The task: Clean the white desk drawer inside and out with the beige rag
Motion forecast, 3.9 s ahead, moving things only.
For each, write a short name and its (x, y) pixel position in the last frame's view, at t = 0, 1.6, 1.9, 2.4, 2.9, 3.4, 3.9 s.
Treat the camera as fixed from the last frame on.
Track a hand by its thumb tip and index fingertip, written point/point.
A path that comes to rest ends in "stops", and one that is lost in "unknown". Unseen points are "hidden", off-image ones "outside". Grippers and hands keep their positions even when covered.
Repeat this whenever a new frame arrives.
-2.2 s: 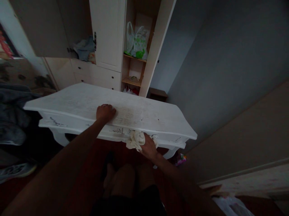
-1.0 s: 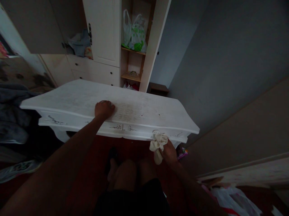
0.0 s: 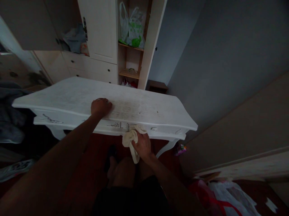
beige rag: (132, 140) (163, 153) (179, 129) (161, 107) stops
right hand: (134, 140)/(134, 129) (168, 147)/(167, 138) (188, 122)/(191, 116) (166, 106)/(169, 96) (182, 109)/(181, 107) (180, 112)/(181, 111) (182, 112)/(181, 111)

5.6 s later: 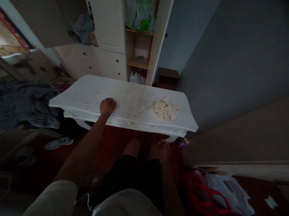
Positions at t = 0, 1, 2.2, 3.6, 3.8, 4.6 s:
white desk drawer: (154, 127) (154, 129) (153, 138) (153, 148) stops
left hand: (114, 102)/(114, 101) (113, 102)/(114, 102) (113, 102)/(113, 101) (115, 102)/(112, 101) (115, 102)/(112, 101) (121, 102)/(118, 99)
right hand: (167, 141)/(162, 141) (155, 126)/(153, 127) (152, 151)/(147, 155) (153, 171)/(148, 176) (152, 171)/(147, 176) (153, 172)/(148, 172)

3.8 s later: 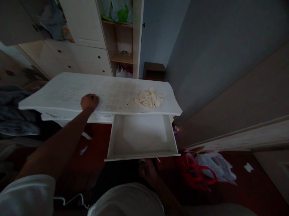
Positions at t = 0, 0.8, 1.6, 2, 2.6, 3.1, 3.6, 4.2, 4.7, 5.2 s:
beige rag: (149, 99) (149, 99) (151, 98) (146, 111) (132, 132) (129, 133) (129, 128) (130, 127) (151, 125) (151, 125)
left hand: (98, 97)/(95, 97) (105, 97)/(102, 94) (157, 106)/(155, 95) (144, 122)/(143, 111) (132, 139)/(129, 128) (141, 141)/(135, 126) (132, 125)/(124, 116) (142, 119)/(135, 114) (161, 120)/(158, 115) (161, 122)/(161, 117)

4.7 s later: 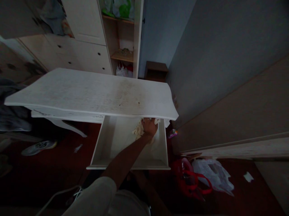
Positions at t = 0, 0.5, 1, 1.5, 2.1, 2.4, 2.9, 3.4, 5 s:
beige rag: (144, 128) (145, 129) (140, 137) (141, 144) (125, 149) (123, 144) (125, 140) (125, 127) (136, 131)
white desk drawer: (131, 143) (131, 143) (131, 141) (132, 141) (134, 141) (136, 141) (137, 143) (139, 144) (135, 144)
left hand: (156, 124)/(153, 118) (156, 126)/(156, 120) (153, 144)/(157, 140) (154, 160)/(159, 157) (131, 159)/(132, 150) (121, 157)/(120, 142) (122, 149)/(127, 140) (128, 130)/(126, 122) (140, 136)/(140, 127)

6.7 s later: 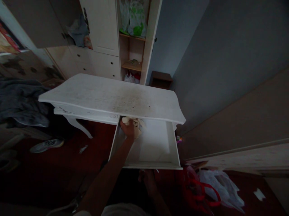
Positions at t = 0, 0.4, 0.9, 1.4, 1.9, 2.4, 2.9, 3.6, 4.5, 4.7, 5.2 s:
beige rag: (132, 126) (132, 126) (143, 129) (157, 130) (165, 134) (161, 154) (140, 155) (127, 143) (127, 109) (134, 96) (138, 102)
left hand: (131, 120)/(124, 117) (127, 120)/(123, 119) (147, 122)/(140, 118) (168, 129)/(169, 122) (173, 142)/(179, 134) (173, 170)/(178, 171) (138, 171)/(149, 171) (122, 148)/(129, 144) (119, 101)/(120, 91) (130, 84)/(131, 74) (142, 104)/(143, 96)

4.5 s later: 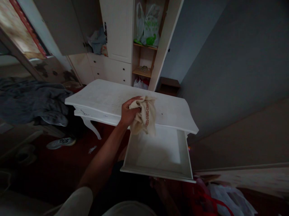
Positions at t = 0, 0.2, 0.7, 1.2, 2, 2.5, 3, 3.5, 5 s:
beige rag: (144, 115) (150, 103) (151, 108) (151, 107) (151, 107) (151, 107) (151, 107) (151, 107) (147, 106)
white desk drawer: (158, 153) (158, 151) (157, 151) (157, 148) (157, 147) (159, 141) (158, 135) (157, 130) (156, 127)
left hand: (140, 109)/(141, 100) (150, 93)/(152, 84) (156, 111)/(157, 103) (133, 107)/(133, 105) stops
right hand: (157, 176)/(153, 177) (156, 176)/(152, 176) (156, 176)/(152, 176) (157, 177)/(153, 177) (158, 171)/(150, 174) (161, 155)/(156, 158) (159, 140)/(154, 143) (158, 131)/(154, 134) (146, 110)/(154, 97)

